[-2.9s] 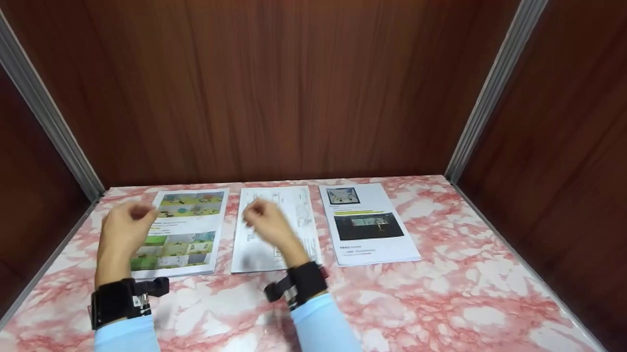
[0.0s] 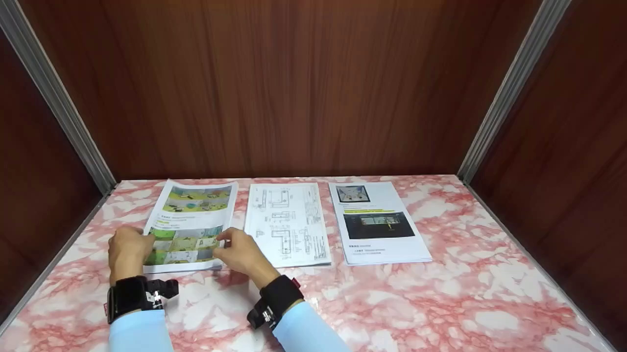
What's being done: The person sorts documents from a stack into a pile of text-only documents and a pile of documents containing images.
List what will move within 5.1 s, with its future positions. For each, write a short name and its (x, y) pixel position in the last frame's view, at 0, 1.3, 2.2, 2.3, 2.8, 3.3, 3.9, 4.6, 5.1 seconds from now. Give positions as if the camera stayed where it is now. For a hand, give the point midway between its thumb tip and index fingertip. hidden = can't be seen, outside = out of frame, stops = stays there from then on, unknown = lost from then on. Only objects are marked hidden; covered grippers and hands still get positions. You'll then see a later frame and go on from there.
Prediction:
sheet with colorful green photos: (190, 224) (192, 225) (196, 229) (200, 228) (200, 229) (208, 234) (218, 235) (291, 203) (357, 200)
right hand: (221, 242) (219, 243) (235, 243) (236, 246) (235, 249) (251, 237) (267, 237) (336, 213) (405, 206)

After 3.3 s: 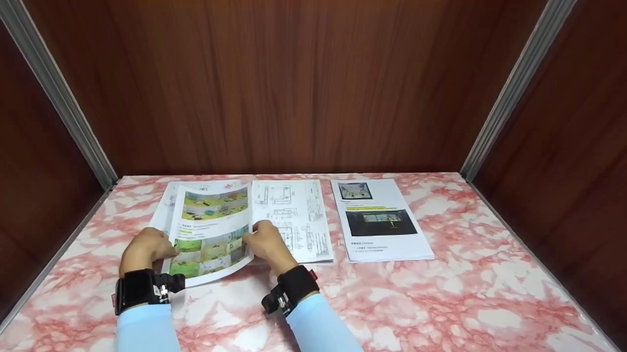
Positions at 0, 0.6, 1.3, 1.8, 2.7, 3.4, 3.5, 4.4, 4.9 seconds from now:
sheet with colorful green photos: (211, 231) (220, 231) (294, 200) (361, 198) (384, 205) (382, 213) stops
left hand: (177, 249) (182, 239) (258, 204) (328, 200) (350, 214) (358, 228) (357, 230) (353, 224) (355, 224)
right hand: (253, 234) (270, 234) (338, 210) (408, 204) (427, 212) (421, 217) (420, 217) (427, 217) (425, 215)

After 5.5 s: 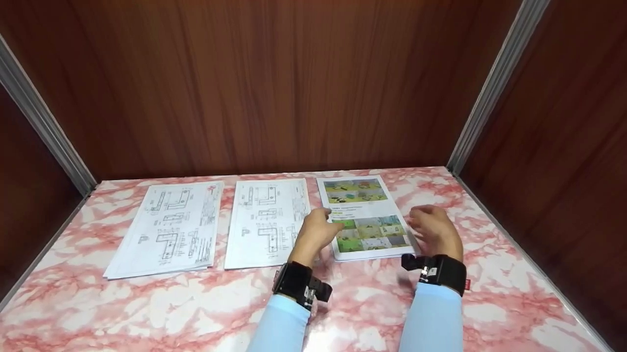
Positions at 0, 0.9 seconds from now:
left hand: (341, 213) (323, 181)
right hand: (416, 206) (399, 169)

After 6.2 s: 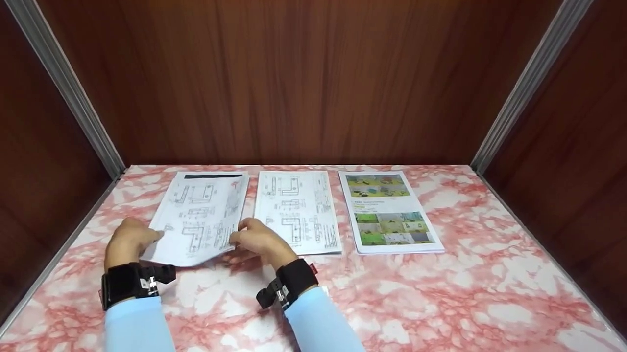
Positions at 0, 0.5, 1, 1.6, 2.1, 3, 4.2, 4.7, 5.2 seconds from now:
technical drawing sheet with red stamp: (199, 219) (201, 220) (201, 219) (209, 203) (249, 175) (294, 194) (295, 209) stops
right hand: (237, 233) (239, 230) (243, 230) (256, 219) (292, 195) (335, 204) (335, 216) (339, 217) (343, 218)

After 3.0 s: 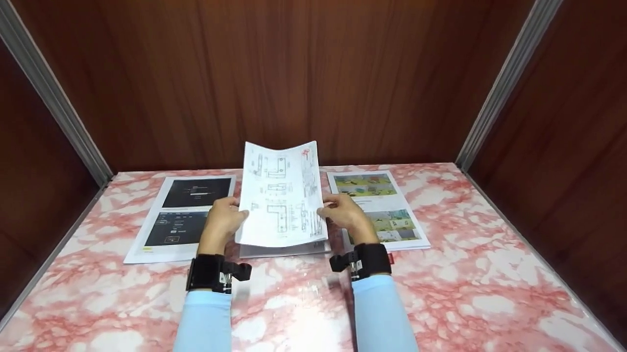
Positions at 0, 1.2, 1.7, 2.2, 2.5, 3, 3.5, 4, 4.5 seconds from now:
technical drawing sheet with red stamp: (281, 196) (283, 210) stops
left hand: (252, 207) (255, 220) (253, 219) (252, 216) (253, 213) (253, 213) (255, 211) (252, 189) (205, 174)
right hand: (322, 205) (323, 216) (327, 217) (331, 218) (329, 219) (328, 221) (329, 220) (330, 196) (299, 172)

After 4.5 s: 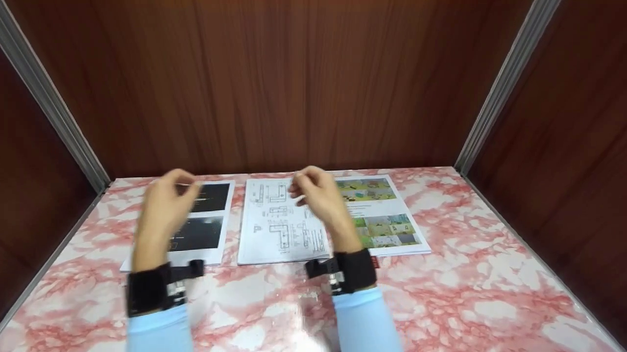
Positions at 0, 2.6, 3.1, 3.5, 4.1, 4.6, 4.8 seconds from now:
sheet with two dark screenshots: (191, 221) (192, 230) (202, 236) (207, 231) (236, 208) (306, 194) (344, 188)
left hand: (203, 180) (156, 252) (165, 253) (169, 248) (199, 222) (272, 207) (308, 202)
right hand: (297, 178) (238, 235) (247, 231) (252, 230) (283, 215) (355, 201) (390, 197)

